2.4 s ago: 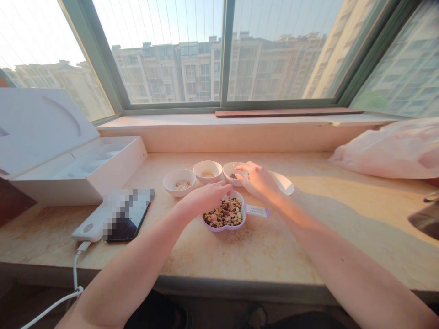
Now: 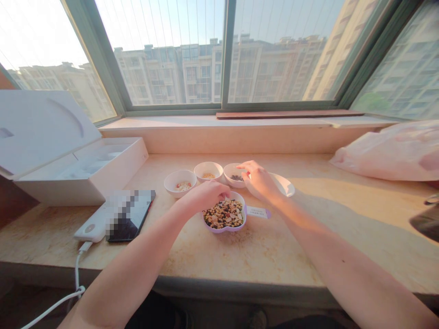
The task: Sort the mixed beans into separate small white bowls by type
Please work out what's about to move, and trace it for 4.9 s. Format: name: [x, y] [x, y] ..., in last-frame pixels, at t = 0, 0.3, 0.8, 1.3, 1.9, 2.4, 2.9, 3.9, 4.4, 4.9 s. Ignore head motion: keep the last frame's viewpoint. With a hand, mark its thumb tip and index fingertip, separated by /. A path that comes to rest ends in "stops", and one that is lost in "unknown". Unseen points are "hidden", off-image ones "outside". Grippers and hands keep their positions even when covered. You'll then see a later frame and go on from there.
pale bean: [227, 195] [217, 179] [189, 180] hidden hidden hidden hidden hidden hidden hidden
left hand: [222, 197]/[226, 202] [214, 182]/[219, 185] [184, 180]/[188, 181] [186, 183]/[187, 185] [187, 181]/[188, 185] [189, 178]/[189, 182] [210, 177]/[213, 179] [208, 172]/[210, 178] [207, 173]/[209, 175] [209, 174]/[213, 174]
right hand: [244, 174]/[236, 170] [235, 176]/[229, 175] [217, 216]/[211, 212] [219, 214]/[215, 217] [219, 211]/[214, 216] [223, 204]/[213, 206] [226, 199]/[216, 198] [222, 198]/[218, 201] [223, 207]/[218, 214] [223, 200]/[217, 204]

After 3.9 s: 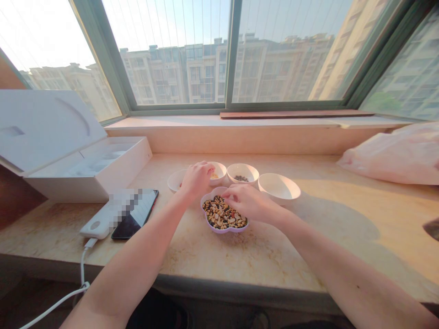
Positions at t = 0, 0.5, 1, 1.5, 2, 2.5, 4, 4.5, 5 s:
small yellow bean: hidden [221, 205] [223, 197] [230, 183] [220, 175] [211, 173] hidden hidden hidden
left hand: [212, 172]/[213, 178] [210, 173]/[212, 175] [213, 173]/[216, 174] [232, 181]/[231, 191] [221, 176]/[223, 182] [209, 170]/[209, 177] [182, 177]/[187, 178] [181, 182]/[185, 183] [191, 179]/[190, 183]
right hand: [226, 198]/[221, 201] [226, 207]/[222, 214] [226, 200]/[220, 204] [225, 185]/[230, 186] [228, 191]/[225, 188] [222, 211]/[219, 216] [229, 192]/[224, 192] [222, 218]/[215, 216] [222, 215]/[218, 219]

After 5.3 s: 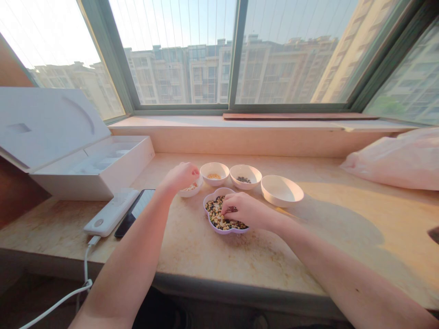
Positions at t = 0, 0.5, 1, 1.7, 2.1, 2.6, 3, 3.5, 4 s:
small yellow bean: [222, 214] [227, 186] [231, 183] [214, 173] hidden hidden hidden hidden hidden
small yellow bean: hidden hidden hidden hidden [222, 197] [230, 184] [229, 183] [213, 172] hidden
left hand: [195, 177]/[195, 184] [223, 182]/[220, 191] [231, 184]/[233, 190] [213, 173]/[213, 178] [218, 172]/[219, 179] [236, 182]/[237, 187] [231, 184]/[233, 189] [213, 172]/[214, 175] [203, 163]/[207, 165]
right hand: [225, 216]/[222, 221] [226, 190]/[223, 187] [230, 186]/[231, 177] [222, 221]/[226, 228] [223, 203]/[219, 203] [230, 182]/[230, 186] [229, 185]/[234, 183] unknown

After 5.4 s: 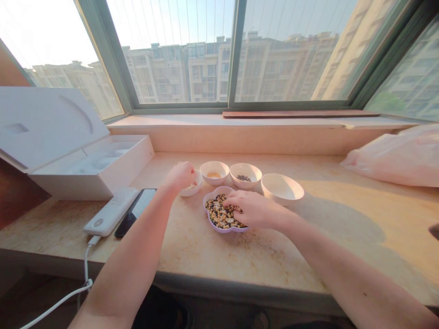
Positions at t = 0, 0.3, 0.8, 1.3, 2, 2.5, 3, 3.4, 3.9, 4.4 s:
small yellow bean: hidden hidden [223, 200] [220, 196] [234, 181] [217, 172] hidden hidden hidden hidden
small yellow bean: hidden hidden hidden hidden hidden hidden hidden hidden [230, 203] [235, 180]
left hand: [192, 175]/[192, 181] [191, 186]/[192, 187] [192, 187]/[193, 187] [193, 181]/[194, 183] [238, 183]/[240, 184] [216, 174]/[217, 180] [215, 174]/[213, 180] [213, 172]/[212, 179] [215, 173]/[215, 179] [235, 180]/[238, 186]
right hand: [235, 214]/[227, 217] [235, 211]/[227, 218] [235, 205]/[223, 206] [235, 207]/[221, 203] [235, 180]/[235, 165] [240, 205]/[240, 212] [238, 210]/[234, 216] [240, 209]/[236, 214] [235, 206]/[232, 211] [232, 183]/[229, 184]

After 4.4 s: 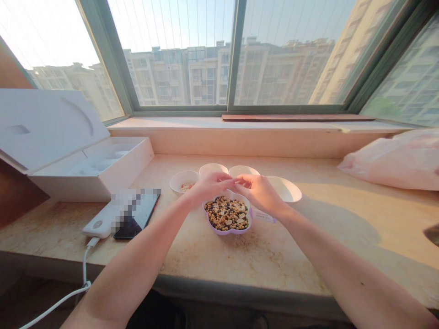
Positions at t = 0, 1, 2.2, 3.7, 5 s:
small yellow bean: [234, 182] [211, 170] hidden hidden hidden
left hand: [234, 182]/[237, 188] [209, 172]/[210, 178] [231, 185]/[233, 188] [210, 176]/[210, 182] [217, 173]/[219, 179]
right hand: [231, 185]/[228, 186] [235, 190]/[227, 183] [230, 183]/[228, 174] [221, 209]/[219, 216] [227, 200]/[222, 202]

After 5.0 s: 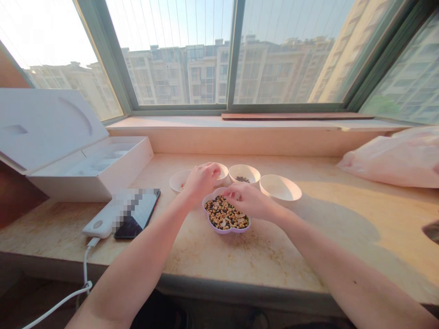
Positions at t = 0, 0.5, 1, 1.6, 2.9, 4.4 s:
small yellow bean: hidden hidden [218, 200] [224, 183] [216, 176] hidden
left hand: [217, 172]/[219, 178] [210, 173]/[211, 179] [211, 173]/[211, 178] [222, 175]/[226, 178] [215, 179]/[214, 183] [226, 176]/[230, 178]
right hand: [227, 199]/[222, 201] [228, 211]/[218, 215] [229, 207]/[217, 208] [229, 187]/[227, 174] unknown

